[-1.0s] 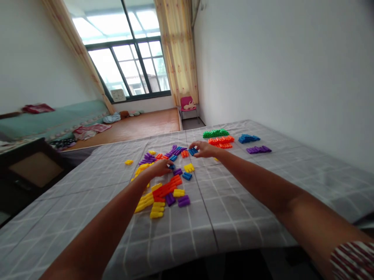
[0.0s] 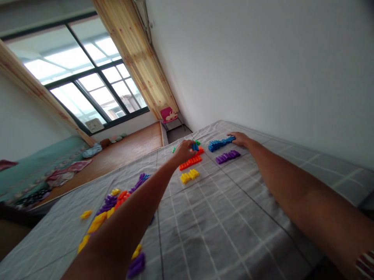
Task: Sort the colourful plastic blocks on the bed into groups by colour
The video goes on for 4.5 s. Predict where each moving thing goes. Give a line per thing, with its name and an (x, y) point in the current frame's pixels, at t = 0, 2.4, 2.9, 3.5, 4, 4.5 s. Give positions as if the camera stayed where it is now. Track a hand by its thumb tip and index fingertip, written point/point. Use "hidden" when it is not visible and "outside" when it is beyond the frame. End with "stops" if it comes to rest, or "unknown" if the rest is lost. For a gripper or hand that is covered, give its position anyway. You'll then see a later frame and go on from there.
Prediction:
blue plastic block: hidden (139, 198) (140, 205) (145, 192) (151, 170) (198, 145)
blue plastic block: hidden (123, 200) (123, 200) (135, 183) (228, 130) (235, 133)
left hand: (196, 152)/(196, 144) (137, 202)/(144, 189) (137, 213)/(141, 201) (143, 198)/(147, 187) (152, 174)/(153, 166) (198, 150)/(199, 142)
right hand: (235, 141)/(227, 136) (153, 179)/(151, 177) (150, 181)/(155, 178) (154, 177)/(152, 171) (230, 123)/(229, 127) (233, 133)/(230, 132)

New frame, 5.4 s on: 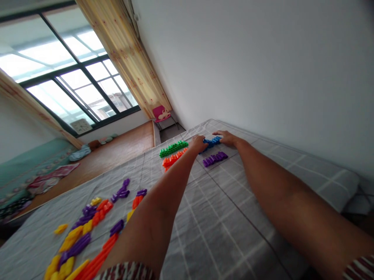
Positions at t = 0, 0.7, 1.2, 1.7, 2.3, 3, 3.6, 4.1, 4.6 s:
blue plastic block: (129, 235) (129, 235) (129, 235) (132, 239) (202, 144) hidden hidden hidden hidden
purple plastic block: hidden hidden (88, 221) (88, 221) (88, 221) (88, 221) (75, 229) outside outside
left hand: (207, 145)/(205, 139) (124, 184)/(125, 179) (97, 239)/(109, 229) (67, 252)/(71, 242) (84, 232)/(101, 216) (75, 278)/(85, 252) (86, 218)/(90, 206) (83, 222)/(93, 212) (101, 217)/(106, 208)

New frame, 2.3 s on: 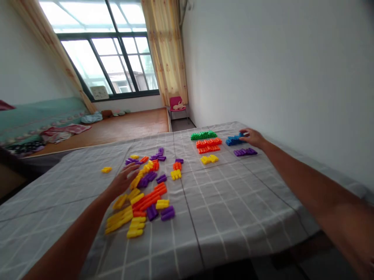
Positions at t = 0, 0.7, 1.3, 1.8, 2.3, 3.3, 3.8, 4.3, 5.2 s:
yellow plastic block: hidden hidden (152, 168) (152, 168) (152, 168) (169, 163) (223, 156) (219, 152) (202, 162)
purple plastic block: (131, 162) (131, 162) (131, 167) (117, 192) (117, 192) hidden hidden hidden hidden
left hand: (145, 169)/(148, 165) (138, 197)/(138, 185) (134, 163)/(135, 156) (136, 164)/(139, 161) (145, 167)/(146, 162) (168, 169)/(176, 157) (140, 175)/(144, 170) (138, 177)/(145, 174) (141, 181)/(148, 178)
right hand: (235, 141)/(235, 136) (241, 135)/(238, 130) (176, 164)/(169, 163) (172, 166)/(167, 164) (180, 162)/(180, 159) (165, 167)/(165, 162) (222, 157)/(219, 152) (218, 157)/(215, 151) (172, 180)/(167, 174)

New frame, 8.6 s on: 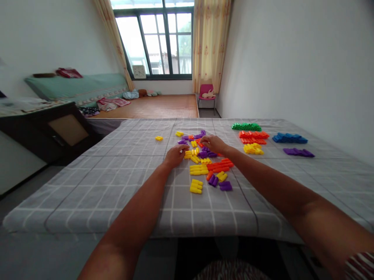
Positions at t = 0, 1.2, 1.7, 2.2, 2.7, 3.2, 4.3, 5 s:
yellow plastic block: (189, 154) (218, 157) (273, 140) (257, 144) (255, 146) (255, 147) (265, 148) (265, 151)
right hand: (202, 144)/(199, 145) (219, 161)/(216, 157) (272, 144)/(266, 137) (260, 143)/(258, 141) (255, 144)/(256, 144) (253, 143)/(259, 144) (262, 153)/(258, 146) (270, 146)/(264, 140)

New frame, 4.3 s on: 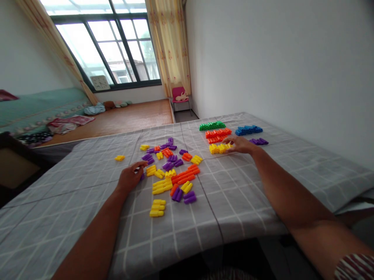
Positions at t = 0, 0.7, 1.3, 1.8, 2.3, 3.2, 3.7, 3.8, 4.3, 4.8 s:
yellow plastic block: (144, 148) (144, 148) (141, 150) (158, 148) (230, 143) (230, 148) (230, 148) (230, 148) hidden hidden
yellow plastic block: (170, 173) (170, 173) (170, 173) (170, 173) (170, 173) (170, 173) (170, 174) (170, 171) (219, 160) (218, 160)
left hand: (144, 167)/(147, 163) (145, 169)/(150, 165) (145, 171)/(152, 167) (146, 170)/(152, 166) (146, 168)/(150, 165) (145, 169)/(150, 164) (148, 171)/(155, 166) stops
right hand: (226, 152)/(223, 145) (233, 143)/(227, 138) (144, 151)/(139, 150) (154, 151)/(157, 147) (231, 145)/(228, 138) (205, 156)/(202, 154) (168, 180)/(166, 174) (171, 176)/(169, 171) (218, 164)/(216, 160) (197, 162)/(193, 160)

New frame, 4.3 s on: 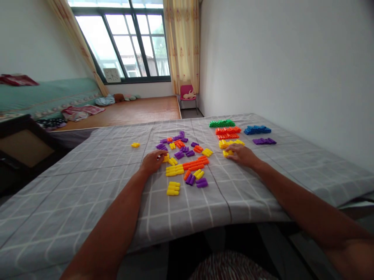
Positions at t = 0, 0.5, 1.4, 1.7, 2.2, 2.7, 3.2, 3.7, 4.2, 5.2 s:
yellow plastic block: (207, 152) (207, 152) (231, 151) (226, 151) (226, 151) (226, 151) (226, 151) (226, 151) hidden hidden
long orange block strip: (196, 164) (196, 164) (196, 164) (196, 164) (191, 163) (195, 154) (188, 157) (187, 155) (193, 158) (193, 158)
yellow plastic block: (171, 171) (171, 171) (171, 171) (171, 171) (169, 166) (170, 160) (172, 155) (170, 150) (199, 148) (235, 152)
yellow plastic block: (179, 169) (179, 169) (179, 169) (179, 169) (178, 165) (185, 153) (175, 172) stops
left hand: (163, 156)/(168, 153) (162, 157)/(168, 153) (163, 156)/(167, 154) (164, 156)/(169, 153) (169, 159)/(173, 155) (174, 165)/(174, 156) (173, 159)/(174, 152) (171, 156)/(172, 147) (172, 156)/(173, 150) (165, 162)/(169, 154)
right hand: (227, 157)/(226, 153) (208, 153)/(204, 151) (232, 153)/(229, 151) (225, 151)/(222, 151) (178, 172)/(174, 162) (185, 158)/(183, 150) (187, 166)/(182, 152) (184, 162)/(181, 152) (204, 149)/(203, 147) (186, 150)/(183, 149)

